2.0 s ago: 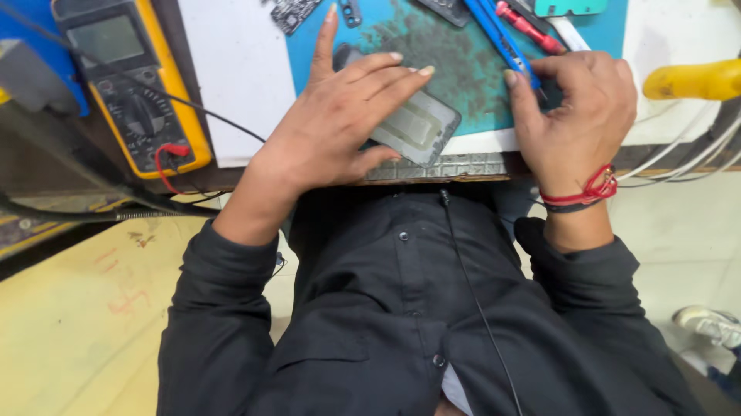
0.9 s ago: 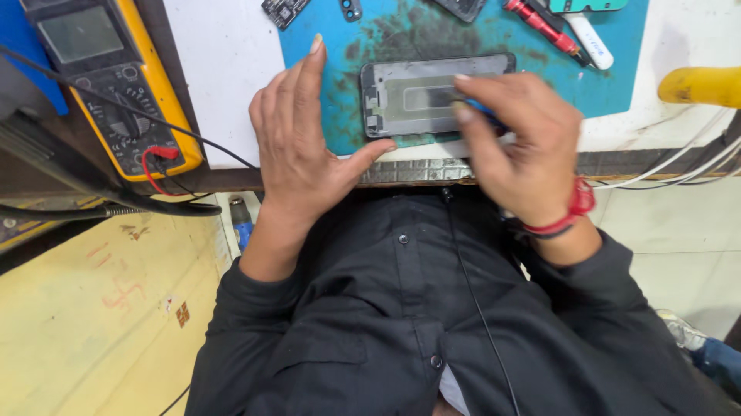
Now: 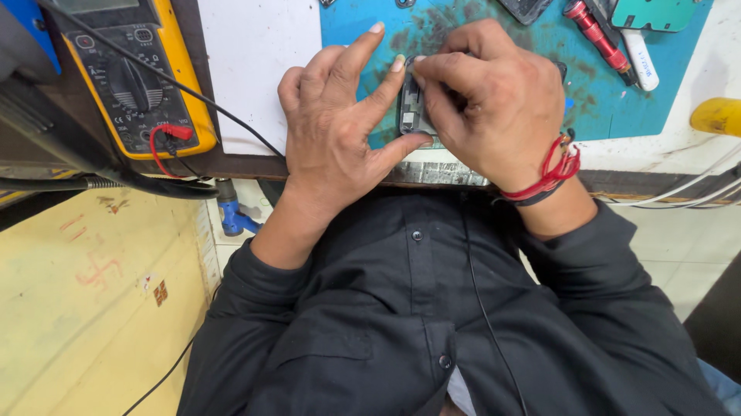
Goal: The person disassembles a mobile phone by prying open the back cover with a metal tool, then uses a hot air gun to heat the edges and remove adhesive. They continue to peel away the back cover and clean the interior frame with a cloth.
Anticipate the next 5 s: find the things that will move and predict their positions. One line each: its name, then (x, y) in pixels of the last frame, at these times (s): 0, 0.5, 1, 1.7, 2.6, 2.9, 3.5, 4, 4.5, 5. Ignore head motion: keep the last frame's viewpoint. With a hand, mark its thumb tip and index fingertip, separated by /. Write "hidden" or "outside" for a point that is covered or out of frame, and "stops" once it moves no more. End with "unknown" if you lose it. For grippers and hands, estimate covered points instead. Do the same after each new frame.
gray phone frame: (419, 102) (413, 101) (459, 78) (421, 99) (407, 93) (406, 92) (408, 95) (472, 77) (478, 112) (479, 160)
blue utility knife: (567, 104) (561, 104) (554, 106) (566, 116) (554, 95) (554, 92) (557, 95) (547, 121) (536, 146) (525, 171)
left hand: (429, 147)/(400, 66) (415, 142)/(395, 74) (410, 143)/(393, 76) (418, 139)/(398, 68) (411, 134)/(389, 69) (410, 135)/(387, 68) (412, 137)/(392, 69) (405, 134)/(399, 68) (426, 137)/(398, 67) (413, 209)/(460, 126)
right hand: (424, 78)/(423, 67) (426, 93)/(416, 84) (415, 133)/(410, 126) (437, 61)/(436, 52) (423, 69)/(417, 60) (419, 78)/(414, 70) (419, 89)/(416, 81) (413, 121)/(408, 112) (464, 157)/(499, 70) (446, 197)/(510, 137)

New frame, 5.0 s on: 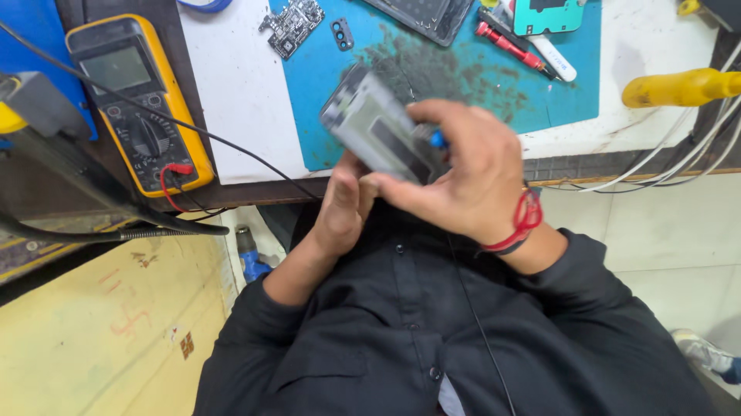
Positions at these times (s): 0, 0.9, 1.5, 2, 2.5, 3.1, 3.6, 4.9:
gray phone frame: (386, 129) (387, 127) (370, 97) (358, 95) (359, 98) (353, 119) (352, 92) (351, 94)
blue utility knife: (438, 139) (473, 97) (411, 56) (401, 47) (431, 66) (469, 90) (397, 60) (390, 95)
left hand: (335, 179)/(390, 120) (383, 111)/(386, 70) (379, 186)/(338, 79) (362, 180)/(336, 82) (362, 180)/(337, 87) (365, 180)/(325, 82) (369, 182)/(301, 57) (368, 184)/(305, 59)
right hand: (378, 175)/(413, 109) (463, 106)/(459, 56) (383, 41)/(383, 32) (363, 30)/(357, 14) (354, 38)/(346, 32) (340, 73)/(336, 65) (355, 40)/(349, 28) (360, 86)/(353, 79)

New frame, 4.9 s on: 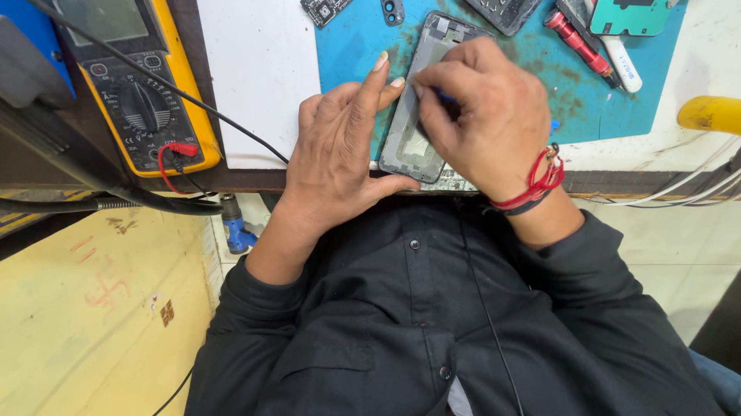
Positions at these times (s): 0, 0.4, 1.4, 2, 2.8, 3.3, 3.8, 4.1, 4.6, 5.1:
gray phone frame: (419, 104) (438, 94) (457, 116) (427, 177) (394, 116) (377, 124) (412, 92) (409, 90) (407, 97) (411, 101)
blue utility knife: (447, 99) (537, 159) (570, 74) stops
blue rotary glue remover tool: hidden hidden hidden hidden hidden hidden hidden (515, 216) (526, 225) (520, 232)
left hand: (416, 198)/(380, 63) (416, 196)/(384, 68) (442, 198)/(418, 123) (361, 125)/(466, 103) (289, 87)/(386, 49) (290, 117)/(359, 67) (278, 52)/(399, 28) (268, 55)/(398, 32) (280, 48)/(386, 37) (289, 58)/(389, 45)
right hand: (430, 95)/(425, 87) (412, 138)/(409, 127) (467, 175)/(466, 146) (478, 214)/(463, 179) outside (703, 94)/(727, 64) (722, 217)/outside (509, 242)/(521, 194) (506, 235)/(540, 207) (500, 243)/(529, 211)

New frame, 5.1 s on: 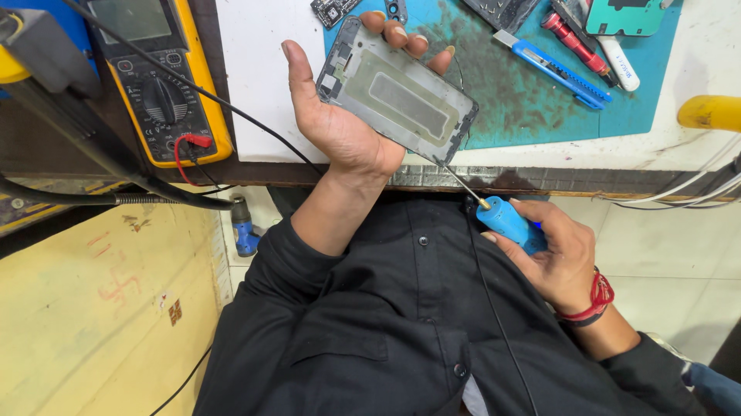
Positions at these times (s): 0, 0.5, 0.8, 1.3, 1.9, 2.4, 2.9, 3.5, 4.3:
gray phone frame: (397, 90) (398, 92) (398, 91) (397, 91) (393, 90) (391, 88) (402, 91) (418, 95) (386, 100)
blue rotary glue remover tool: (509, 224) (501, 220) (496, 215) (487, 209) (471, 201) (461, 194) (458, 197) (460, 210) (463, 247)
left hand: (283, 50)/(375, 36) (285, 50)/(373, 39) (286, 50)/(375, 42) (289, 50)/(373, 42) (286, 52)/(369, 41) (286, 51)/(366, 45) (300, 66)/(379, 53) (333, 93)/(389, 66) (317, 193)/(349, 86)
right hand: (490, 235)/(518, 203) (482, 231)/(507, 201) (477, 228)/(501, 196) (467, 222)/(492, 189) (452, 215)/(476, 181) (439, 210)/(465, 176) (436, 213)/(461, 177) (437, 230)/(464, 187) (450, 271)/(454, 230)

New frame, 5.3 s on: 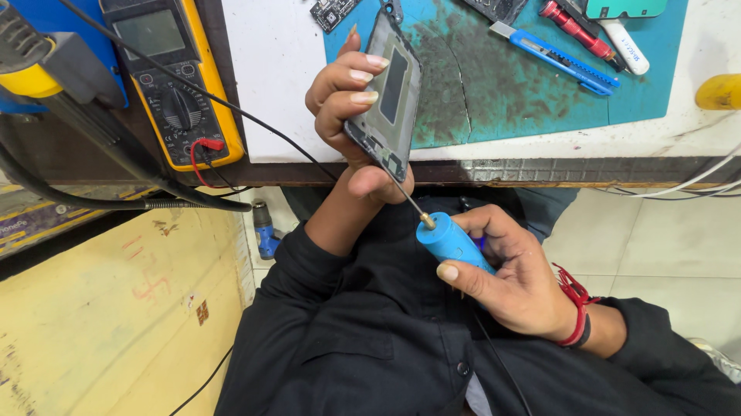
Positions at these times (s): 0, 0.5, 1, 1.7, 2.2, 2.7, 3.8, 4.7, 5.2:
gray phone frame: (386, 95) (388, 98) (395, 100) (379, 120) (414, 113) (413, 104) (390, 91) (376, 90) (377, 92)
blue rotary glue remover tool: (454, 247) (454, 249) (467, 259) (496, 252) (477, 184) (458, 191) (457, 208) (450, 217) (449, 219)
left hand: (349, 201)/(371, 102) (363, 211)/(382, 106) (417, 220)/(378, 110) (429, 165)/(286, 71) (309, 89)/(420, 44) (314, 88)/(419, 44) (301, 124)/(349, 42) (318, 149)/(326, 45) (325, 155)/(327, 49)
right hand: (447, 272)/(445, 236) (447, 274)/(446, 238) (464, 277)/(457, 245) (493, 275)/(497, 226) (458, 201)/(488, 161) (439, 209)/(464, 167) (440, 229)/(460, 184) (437, 238)/(447, 196) (436, 242)/(446, 198)

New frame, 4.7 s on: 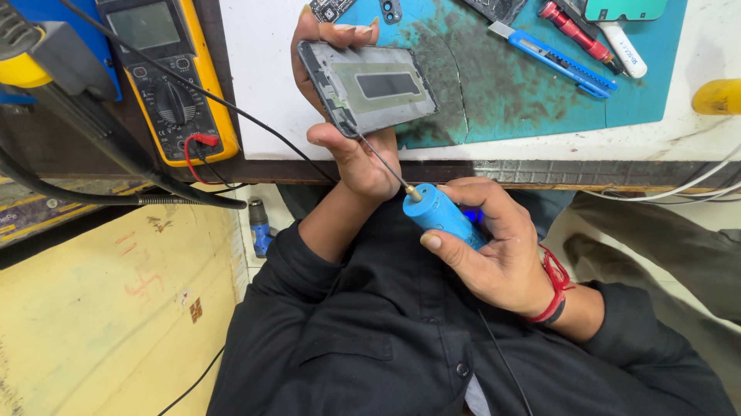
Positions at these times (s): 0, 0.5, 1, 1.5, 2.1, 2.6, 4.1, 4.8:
gray phone frame: (368, 88) (369, 90) (359, 88) (359, 87) (296, 103) (291, 90) (280, 74) (298, 83)
blue rotary glue remover tool: (442, 217) (441, 220) (444, 219) (442, 224) (462, 198) (475, 208) (451, 197) (443, 194)
left hand: (309, 147)/(318, 41) (315, 153)/(318, 45) (314, 164)/(307, 43) (320, 162)/(302, 41) (211, 188)/(229, 41) (145, 100)/(255, 35) (145, 124)/(207, 13) (213, 151)/(212, 56)
right hand: (429, 238)/(439, 196) (428, 242)/(438, 198) (432, 240)/(442, 198) (430, 246)/(439, 200) (444, 211)/(465, 176) (454, 222)/(481, 185) (433, 215)/(457, 175) (429, 211)/(442, 173)

